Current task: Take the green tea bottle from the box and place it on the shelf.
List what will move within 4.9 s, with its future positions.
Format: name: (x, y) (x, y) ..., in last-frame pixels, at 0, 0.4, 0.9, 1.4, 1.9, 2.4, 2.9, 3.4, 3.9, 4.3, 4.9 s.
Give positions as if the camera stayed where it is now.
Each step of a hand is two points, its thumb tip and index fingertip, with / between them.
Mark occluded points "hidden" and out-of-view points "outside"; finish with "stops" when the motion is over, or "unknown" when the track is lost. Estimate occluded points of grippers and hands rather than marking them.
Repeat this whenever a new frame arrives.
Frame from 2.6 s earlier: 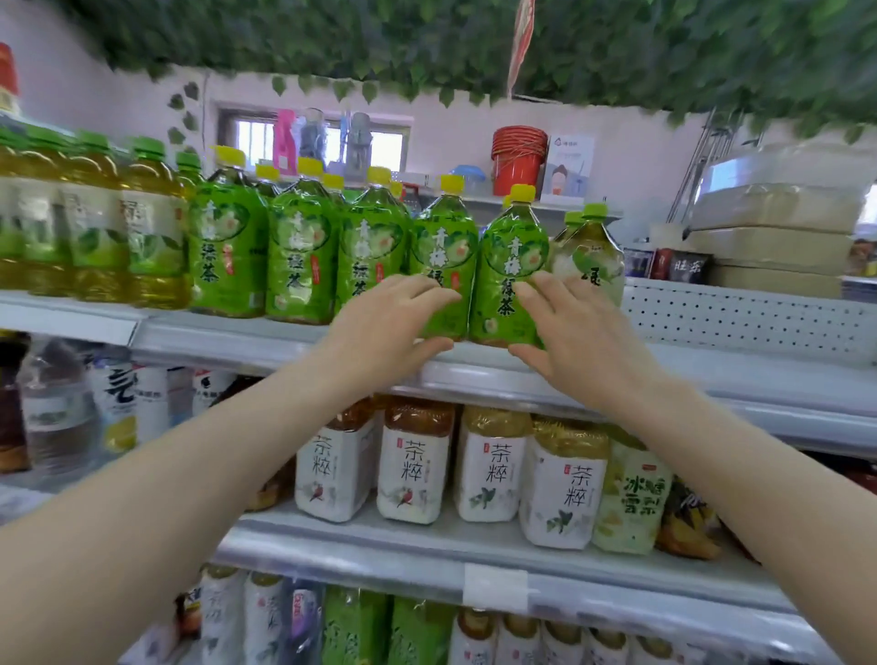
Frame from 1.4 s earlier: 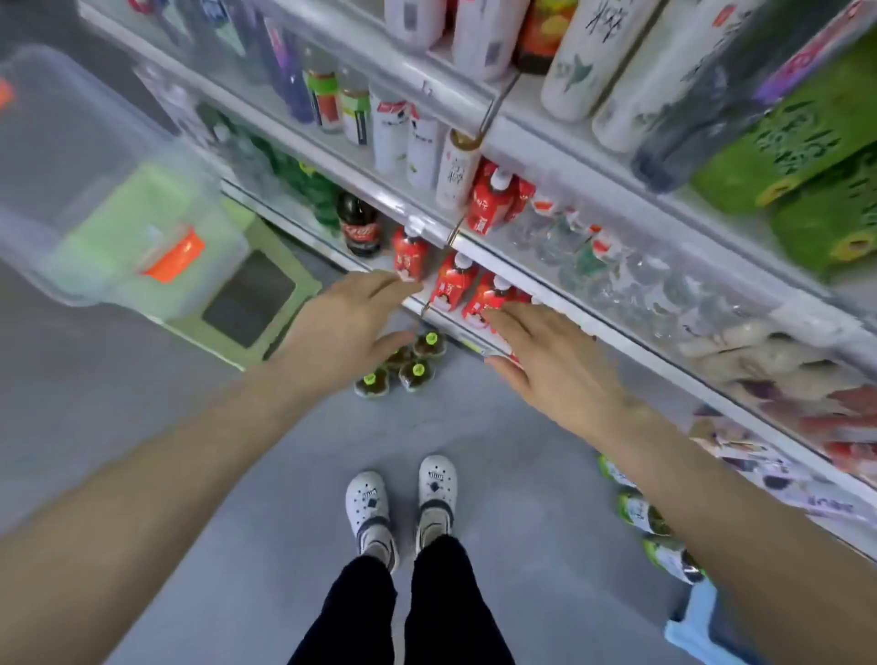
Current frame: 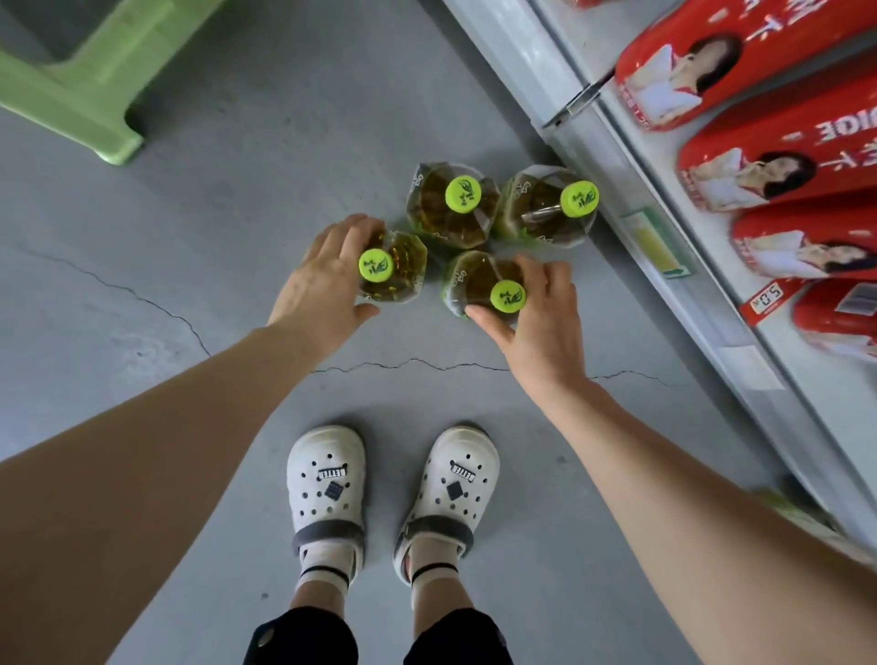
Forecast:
green tea bottle with green label: (392, 267) (389, 269) (373, 420) hidden hidden hidden hidden hidden hidden hidden hidden
green tea bottle with green label: (482, 285) (488, 289) (626, 472) hidden hidden hidden hidden hidden hidden hidden hidden
left hand: (374, 313)/(374, 223) (381, 304)/(375, 231) (393, 479)/(319, 333) unknown
right hand: (468, 313)/(514, 263) (475, 326)/(513, 272) (580, 471)/(663, 448) unknown

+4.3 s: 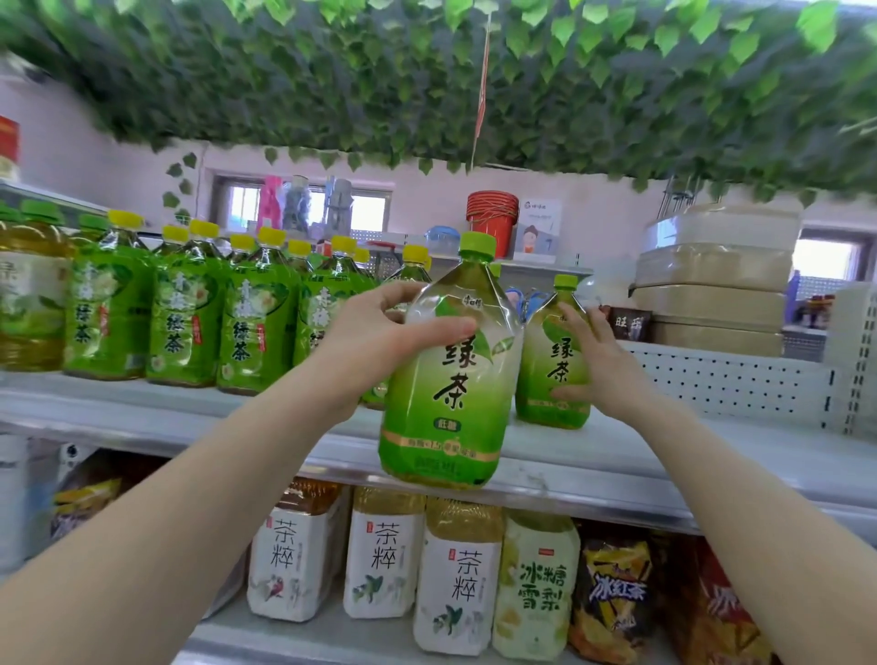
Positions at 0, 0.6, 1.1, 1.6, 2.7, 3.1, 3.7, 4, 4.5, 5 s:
green tea bottle with green label: (451, 370) (563, 359) (561, 363) (558, 363) (555, 356) stops
green tea bottle with green label: (558, 358) hidden hidden hidden (537, 308) (537, 308) hidden hidden hidden hidden
left hand: (487, 332)/(444, 294) (521, 277)/(513, 271) (483, 367)/(499, 301) (491, 392)/(504, 303) (462, 385)/(462, 311) (259, 474)/(272, 409) outside outside outside outside
right hand: (553, 397)/(561, 305) (566, 362)/(581, 307) (555, 364)/(581, 321) (539, 410)/(559, 299) (534, 384)/(536, 313) (355, 467)/(359, 392) outside outside outside outside

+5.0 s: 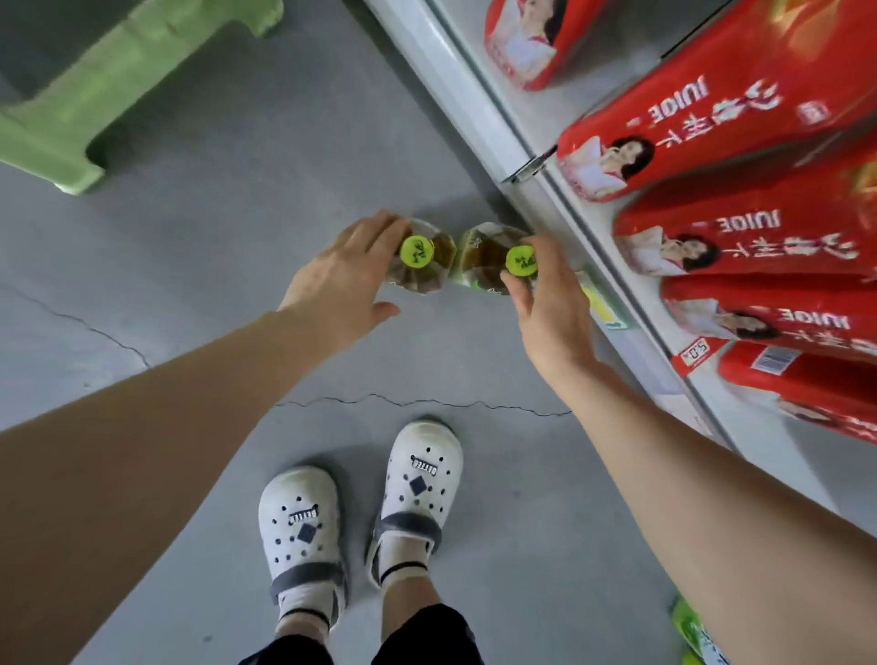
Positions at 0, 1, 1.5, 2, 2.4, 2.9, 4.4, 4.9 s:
green tea bottle with green label: (421, 256) (370, 357) hidden hidden hidden hidden hidden hidden
green tea bottle with green label: (493, 258) (519, 399) hidden hidden hidden hidden hidden hidden
left hand: (394, 308)/(404, 216) (385, 395)/(350, 291) unknown
right hand: (508, 272)/(522, 251) (496, 408)/(552, 368) unknown

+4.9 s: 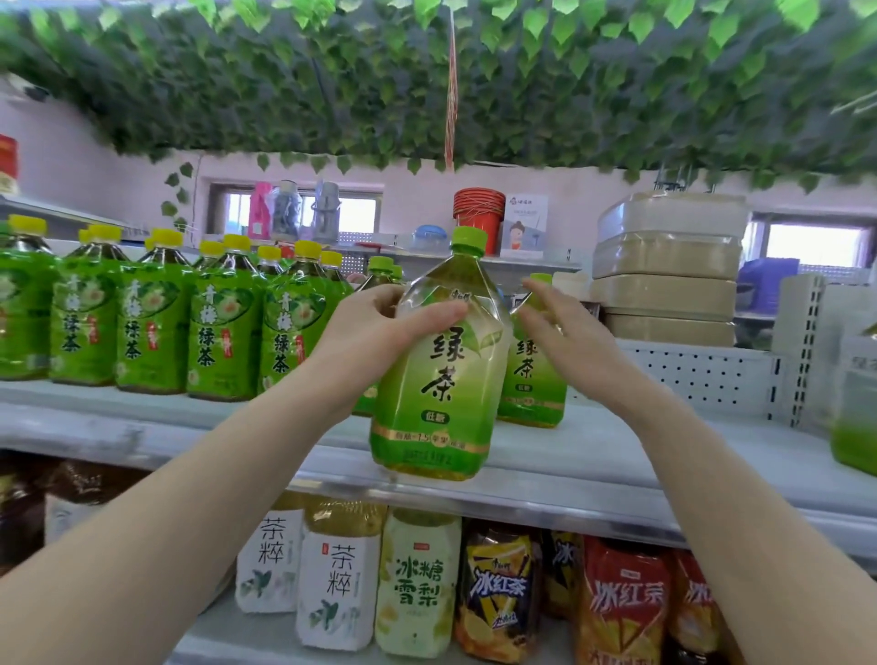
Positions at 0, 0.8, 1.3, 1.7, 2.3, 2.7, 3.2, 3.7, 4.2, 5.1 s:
green tea bottle with green label: (443, 363) (535, 364) stops
left hand: (465, 312)/(446, 308) (458, 385)/(464, 311) (467, 397)/(476, 304) (473, 395)/(477, 302) (479, 396)/(481, 307) (469, 410)/(460, 336) outside/(453, 629) outside outside outside
right hand: (514, 312)/(518, 282) (534, 360)/(558, 313) (504, 425)/(516, 302) (511, 414)/(520, 301) (514, 413)/(522, 305) (545, 408)/(554, 343) outside/(623, 658) outside outside outside

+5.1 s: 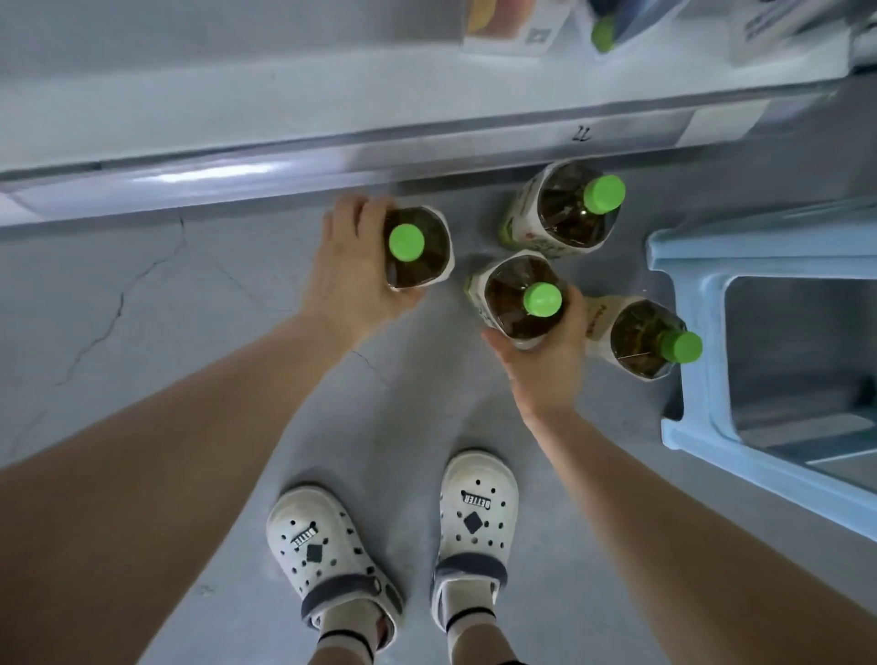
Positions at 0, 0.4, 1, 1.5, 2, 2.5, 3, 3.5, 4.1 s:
green tea bottle with white label: (518, 296) (521, 297) outside hidden hidden hidden hidden hidden hidden
left hand: (418, 299)/(392, 214) (411, 309)/(380, 222) outside unknown
right hand: (480, 331)/(552, 284) (484, 321)/(552, 290) outside unknown

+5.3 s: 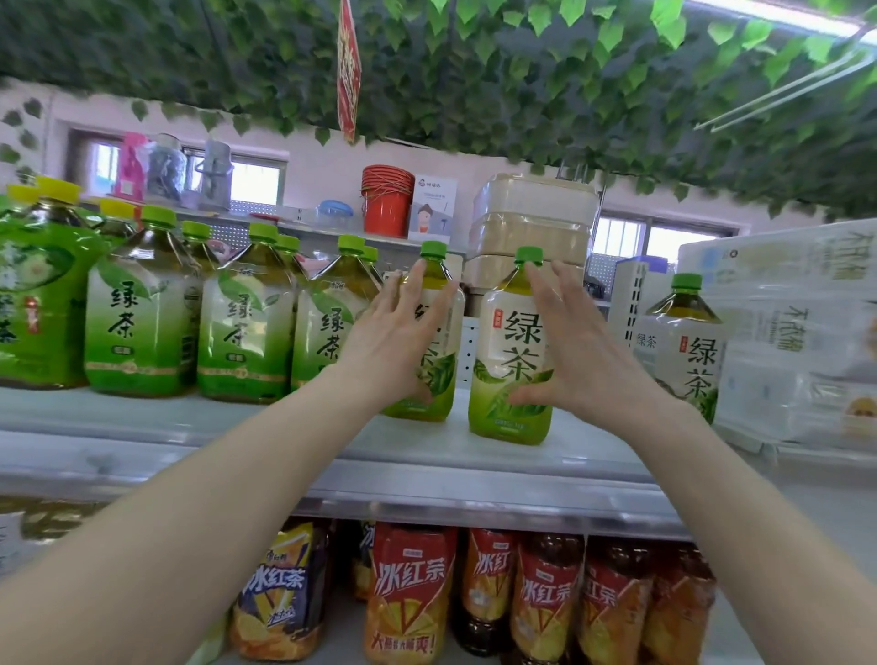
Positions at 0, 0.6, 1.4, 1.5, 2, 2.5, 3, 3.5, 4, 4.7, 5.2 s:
green tea bottle with white label: (517, 352) (504, 346) (491, 351) (491, 351) hidden hidden hidden hidden hidden hidden hidden
left hand: (437, 400)/(452, 274) (428, 406)/(455, 280) (401, 424)/(405, 346) (386, 465)/(393, 383) outside outside outside outside outside outside unknown
right hand: (502, 399)/(528, 260) (498, 401)/(511, 284) (502, 402)/(519, 320) (497, 441)/(517, 351) outside outside outside outside outside unknown

